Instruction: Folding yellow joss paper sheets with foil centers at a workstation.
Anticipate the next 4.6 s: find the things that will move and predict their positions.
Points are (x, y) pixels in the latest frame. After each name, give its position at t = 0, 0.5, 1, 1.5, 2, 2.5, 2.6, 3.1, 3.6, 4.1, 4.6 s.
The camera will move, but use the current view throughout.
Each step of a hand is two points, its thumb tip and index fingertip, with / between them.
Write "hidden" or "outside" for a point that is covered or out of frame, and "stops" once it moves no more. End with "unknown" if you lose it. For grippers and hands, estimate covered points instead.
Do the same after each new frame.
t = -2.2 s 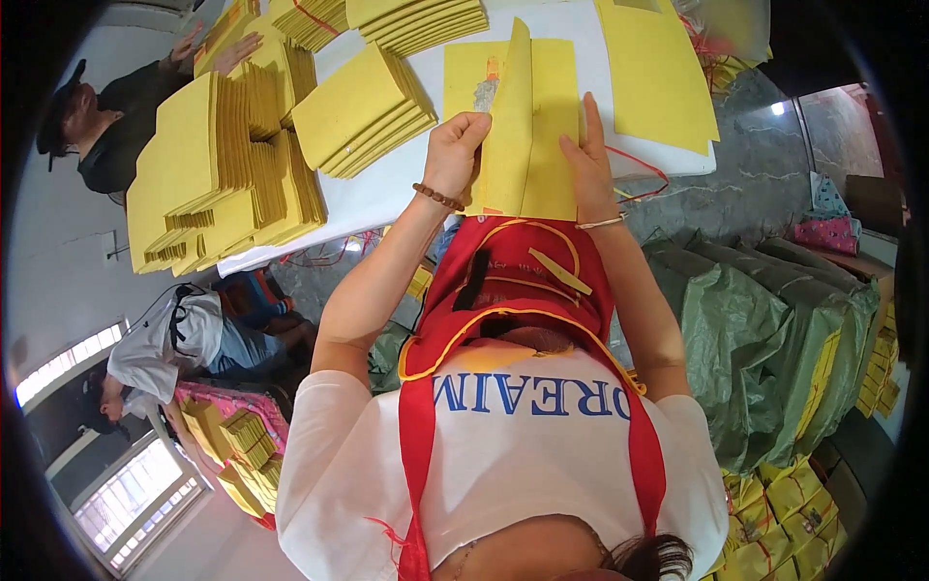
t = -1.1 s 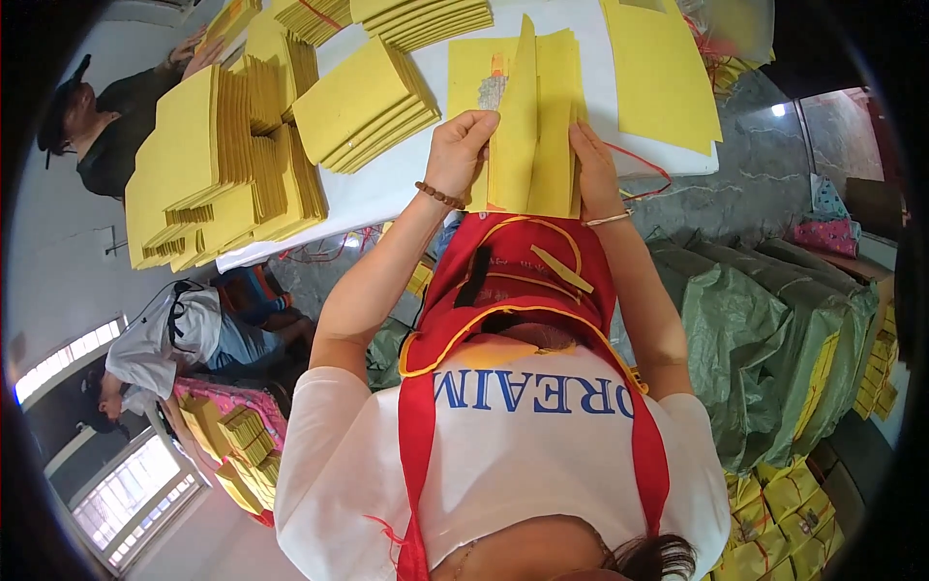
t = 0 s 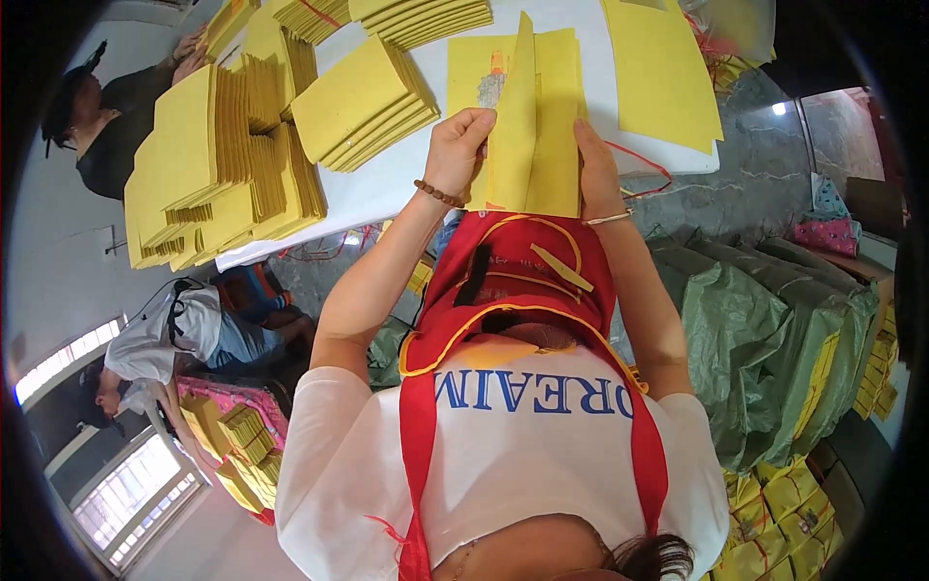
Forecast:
left hand: (490, 113)/(502, 120) (490, 112)/(502, 119) (490, 112)/(502, 120) (490, 112)/(503, 120) (490, 112)/(503, 121) (490, 113)/(502, 119) (491, 112)/(502, 120) (500, 111)/(509, 117) (504, 114)/(510, 116) (509, 125)/(504, 108) (521, 123)/(510, 96)
right hand: (578, 121)/(552, 113) (570, 125)/(574, 96) (563, 128)/(549, 110) (570, 123)/(551, 109) unknown

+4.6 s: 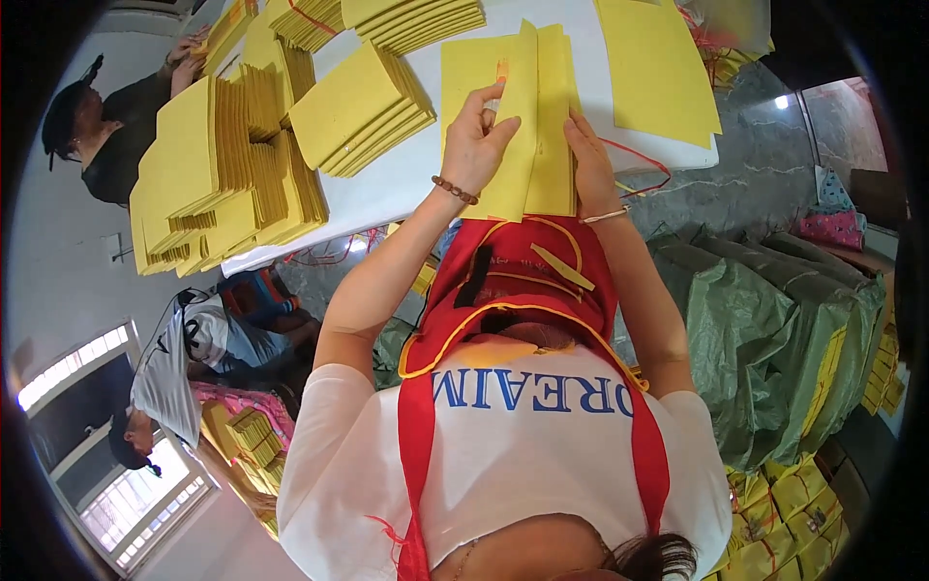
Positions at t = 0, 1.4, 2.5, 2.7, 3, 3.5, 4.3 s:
left hand: (515, 124)/(504, 97) (560, 141)/(525, 95) (505, 126)/(511, 94) (518, 126)/(524, 105) (546, 120)/(524, 104) (535, 120)/(519, 106) (539, 123)/(512, 87)
right hand: (567, 118)/(549, 103) (587, 125)/(544, 111) (558, 135)/(549, 113) (555, 137)/(548, 116) (540, 143)/(540, 117) (547, 139)/(541, 117) (544, 136)/(535, 117)

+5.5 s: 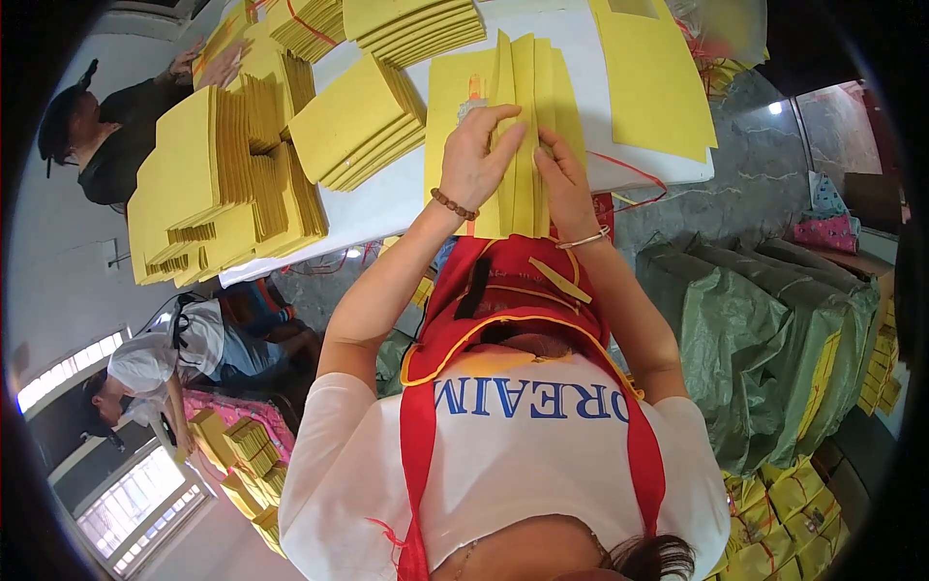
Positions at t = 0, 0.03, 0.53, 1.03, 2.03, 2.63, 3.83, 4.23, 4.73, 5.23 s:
left hand: (522, 134)/(513, 116) (525, 134)/(512, 115) (528, 139)/(512, 114) (502, 136)/(499, 128) (527, 139)/(509, 115) (517, 136)/(508, 115) (505, 134)/(498, 137) (508, 135)/(506, 127) (519, 140)/(507, 126) (503, 137)/(496, 138)
right hand: (538, 150)/(528, 129) (537, 150)/(528, 129) (536, 150)/(530, 128) (537, 149)/(528, 127) (528, 153)/(523, 143) stops

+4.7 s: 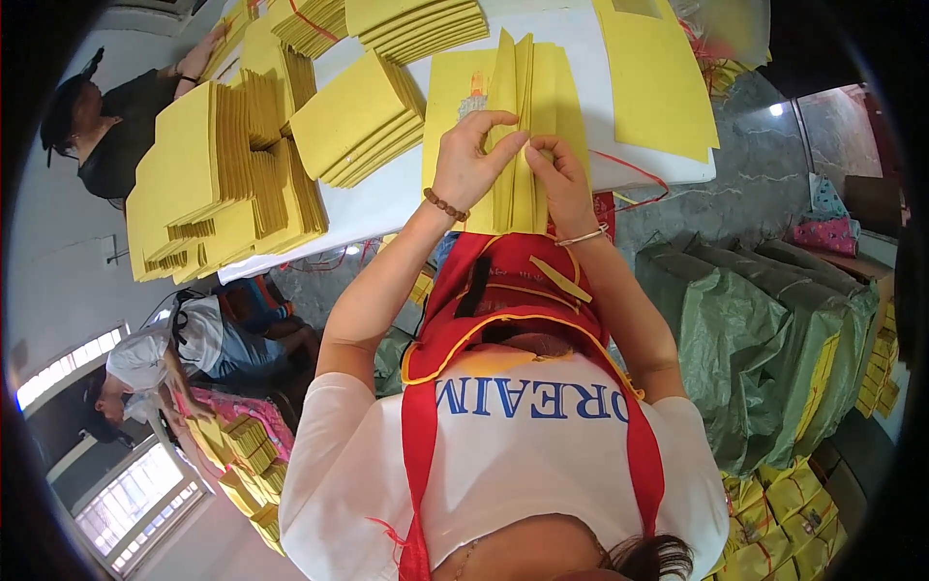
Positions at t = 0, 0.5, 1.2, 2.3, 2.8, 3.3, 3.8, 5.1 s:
yellow joss paper bunch with foil and orange stripe: (504, 132) (507, 126) (502, 132) (485, 122) (380, 118) (507, 139) (526, 139) (533, 109)
left hand: (520, 138)/(508, 124) (504, 135)/(497, 136) (519, 138)/(506, 124) (493, 123)/(486, 108) (359, 95)/(335, 41) (546, 152)/(527, 100) (446, 103)/(429, 82) (448, 131)/(465, 97)
right hand: (527, 152)/(525, 144) (529, 151)/(526, 146) (527, 150)/(521, 146) (527, 168)/(517, 140) (551, 144)/(558, 103) (588, 121)/(534, 127) (592, 134)/(564, 126) (569, 132)/(566, 133)

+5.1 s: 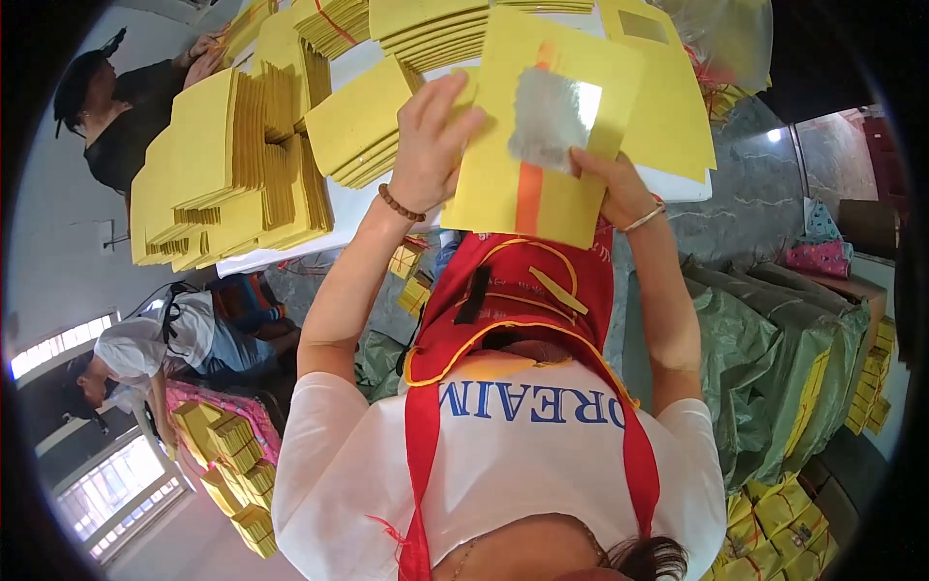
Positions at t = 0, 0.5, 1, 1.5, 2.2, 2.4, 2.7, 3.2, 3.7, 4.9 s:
yellow joss paper bunch with foil and orange stripe: (544, 123) (528, 170) (528, 141) (523, 142) (520, 137) (518, 140) (518, 138) (517, 140) (519, 140) (364, 118)
left hand: (465, 137)/(486, 105) (494, 216)/(507, 192) (489, 168)/(480, 150) (490, 161)/(458, 121) (547, 207)/(547, 148) (549, 217)/(545, 157) (541, 209)/(537, 155) (531, 191)/(545, 151) (532, 176)/(547, 143) (365, 148)/(370, 116)
right hand: (577, 148)/(574, 148) (616, 203)/(613, 170) (575, 163)/(578, 151) (574, 156)/(594, 128) (572, 159)/(585, 139) (573, 161)/(586, 140) (547, 207)/(556, 166) (577, 190)/(576, 154) (614, 152)/(611, 130) (612, 165)/(605, 150)

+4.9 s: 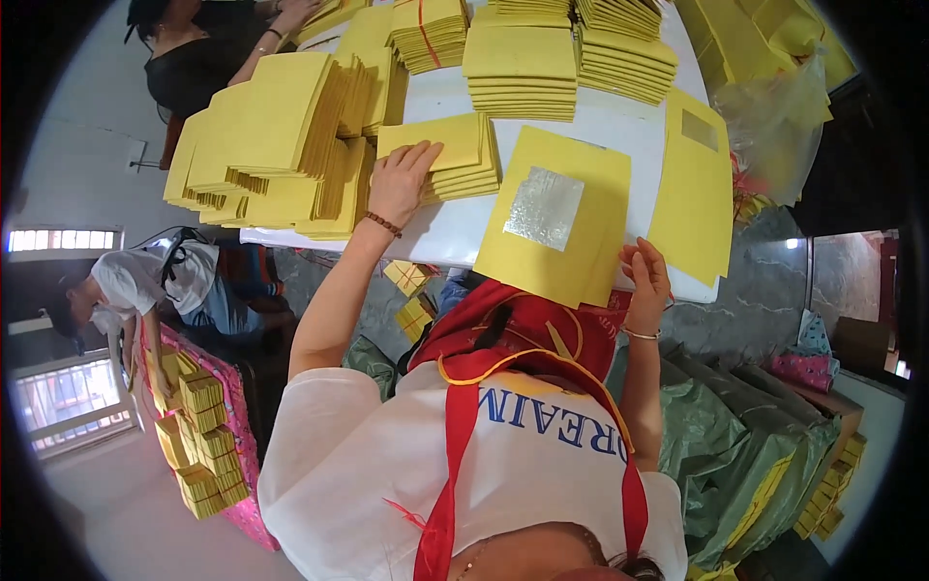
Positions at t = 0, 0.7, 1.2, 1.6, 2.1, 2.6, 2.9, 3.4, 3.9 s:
yellow joss paper stack with silver foil square: (556, 215) (556, 215) (560, 214) (567, 215) (569, 217) (567, 217) (579, 214) (584, 213) (586, 211)
left hand: (424, 173)/(438, 144) (457, 194)/(455, 147) (494, 244)/(489, 208) (511, 245)/(510, 210) (509, 247)/(510, 215) (512, 223)/(500, 197) (532, 218)/(526, 192) (550, 228)/(559, 196) (572, 289)/(595, 264)
right hand: (639, 255)/(636, 239) (620, 263)/(621, 247) (617, 263)/(622, 243) (618, 262)/(622, 243) (616, 270)/(620, 249) (614, 249)/(630, 226) (619, 244)/(633, 224) (636, 255)/(648, 236) (632, 263)/(632, 245)

